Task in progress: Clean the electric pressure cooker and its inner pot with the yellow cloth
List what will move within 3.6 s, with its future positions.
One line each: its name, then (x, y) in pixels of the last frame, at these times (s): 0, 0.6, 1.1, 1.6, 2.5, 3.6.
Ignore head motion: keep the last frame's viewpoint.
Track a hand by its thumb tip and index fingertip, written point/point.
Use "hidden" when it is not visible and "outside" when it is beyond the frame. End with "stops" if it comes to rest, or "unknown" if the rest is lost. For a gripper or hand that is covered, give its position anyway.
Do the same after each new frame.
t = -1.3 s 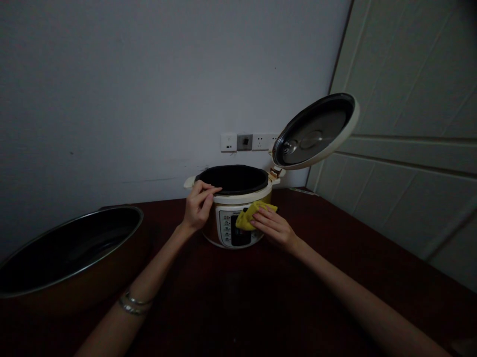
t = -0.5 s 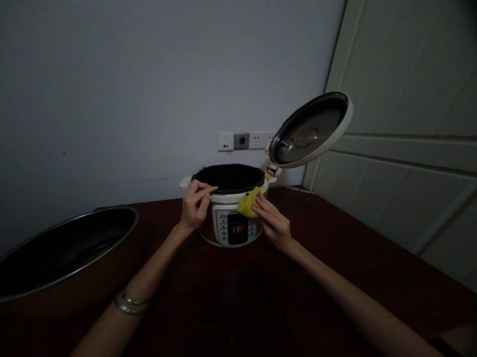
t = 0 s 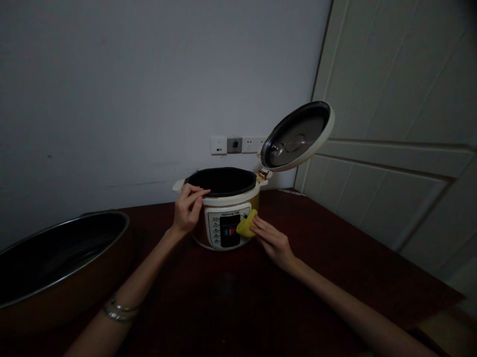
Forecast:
yellow and dark gray cloth: (247, 225) (249, 248) (266, 215) (260, 212) (260, 202) (260, 208)
left hand: (201, 197)/(211, 191) (201, 197)/(210, 190) (207, 206)/(218, 192) (227, 229)/(243, 219) stops
right hand: (258, 235)/(250, 225) (253, 259)/(247, 248) (269, 213)/(267, 206) (261, 212)/(260, 201) (260, 206)/(260, 196) (259, 210)/(260, 201)

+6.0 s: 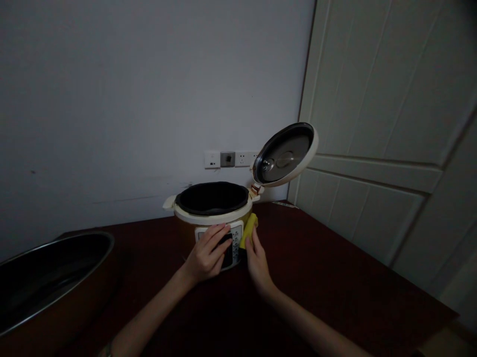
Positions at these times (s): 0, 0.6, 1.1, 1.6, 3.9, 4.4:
yellow and dark gray cloth: (248, 232) (245, 229) (250, 241) (252, 240) (181, 246) (196, 229)
left hand: (220, 250)/(235, 242) (219, 250)/(234, 243) (220, 250)/(235, 243) (220, 250)/(234, 243) (183, 242)/(181, 231) (210, 245)/(202, 220)
right hand: (247, 236)/(250, 222) (245, 237)/(250, 221) (246, 244)/(249, 230) (250, 235)/(246, 228) (236, 296)/(231, 300) (250, 222)/(245, 202)

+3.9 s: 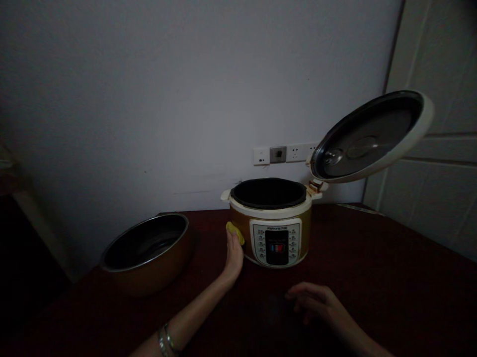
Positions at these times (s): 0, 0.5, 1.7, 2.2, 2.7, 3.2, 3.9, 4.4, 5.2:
yellow and dark gray cloth: (236, 233) (251, 218) (254, 227) (250, 229) (254, 231) (249, 233) (249, 234) (267, 236) (321, 227)
left hand: (238, 230)/(235, 220) (264, 236)/(257, 210) (261, 243)/(249, 216) (258, 244)/(243, 215) (264, 253)/(253, 218) (234, 214)/(247, 217) (226, 203)/(237, 200) (225, 208)/(235, 203) (224, 207)/(234, 204)
right hand: (294, 295)/(287, 297) (311, 219)/(304, 196) unknown

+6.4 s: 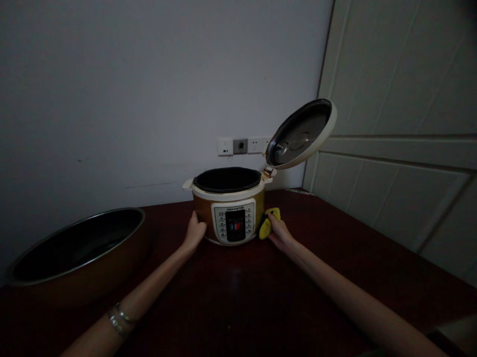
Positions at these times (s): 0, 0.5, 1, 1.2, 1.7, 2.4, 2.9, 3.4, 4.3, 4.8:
yellow and dark gray cloth: (268, 223) (263, 236) (249, 250) (240, 275) (227, 276) (211, 276) (206, 269) (213, 251) (229, 256) (206, 250)
right hand: (266, 216)/(263, 217) (265, 225)/(265, 223) (247, 239)/(246, 238) (242, 273)/(237, 266) (234, 291)/(231, 268) (235, 280)/(215, 277) (228, 266)/(218, 261) (216, 248)/(211, 258) (239, 247)/(235, 258) (216, 247)/(212, 249)

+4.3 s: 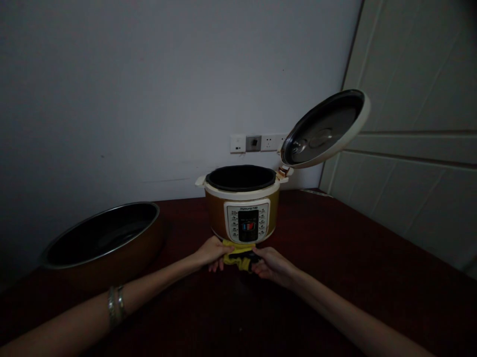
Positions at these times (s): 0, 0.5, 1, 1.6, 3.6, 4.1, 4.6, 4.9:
yellow and dark gray cloth: (240, 255) (217, 247) (235, 255) (212, 241) hidden (281, 232) (286, 209) (284, 209)
left hand: (238, 247)/(226, 263) (216, 237)/(209, 248) (231, 248)/(221, 259) (213, 232)/(205, 240) (225, 225)/(225, 240) (210, 216)/(214, 232) (227, 199)/(231, 193) (236, 207)/(242, 199)
right hand: (250, 247)/(246, 258) (227, 245)/(223, 247) (246, 250)/(240, 253) (221, 243)/(217, 243) unknown

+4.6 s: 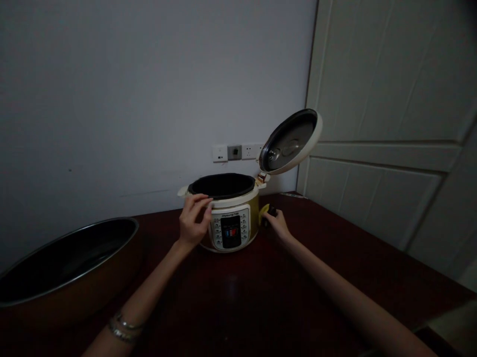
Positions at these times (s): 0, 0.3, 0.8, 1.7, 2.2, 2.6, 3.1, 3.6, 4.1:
yellow and dark gray cloth: (267, 213) (265, 213) (263, 214) (265, 203) (264, 209) (255, 239) (259, 231) (256, 231) (255, 229)
left hand: (208, 208)/(212, 201) (218, 214)/(224, 206) (216, 215)/(223, 208) (215, 215)/(222, 211) (216, 214)/(222, 211) (217, 214)/(223, 212) (216, 214)/(223, 212) (196, 201)/(198, 216) (202, 207)/(202, 222)
right hand: (263, 211)/(265, 208) (260, 211)/(259, 215) (258, 213)/(259, 207) (260, 203)/(259, 202) (259, 207)/(259, 208) (254, 232)/(252, 236) (257, 225)/(259, 225) (255, 230)/(254, 227) (256, 231)/(253, 224)

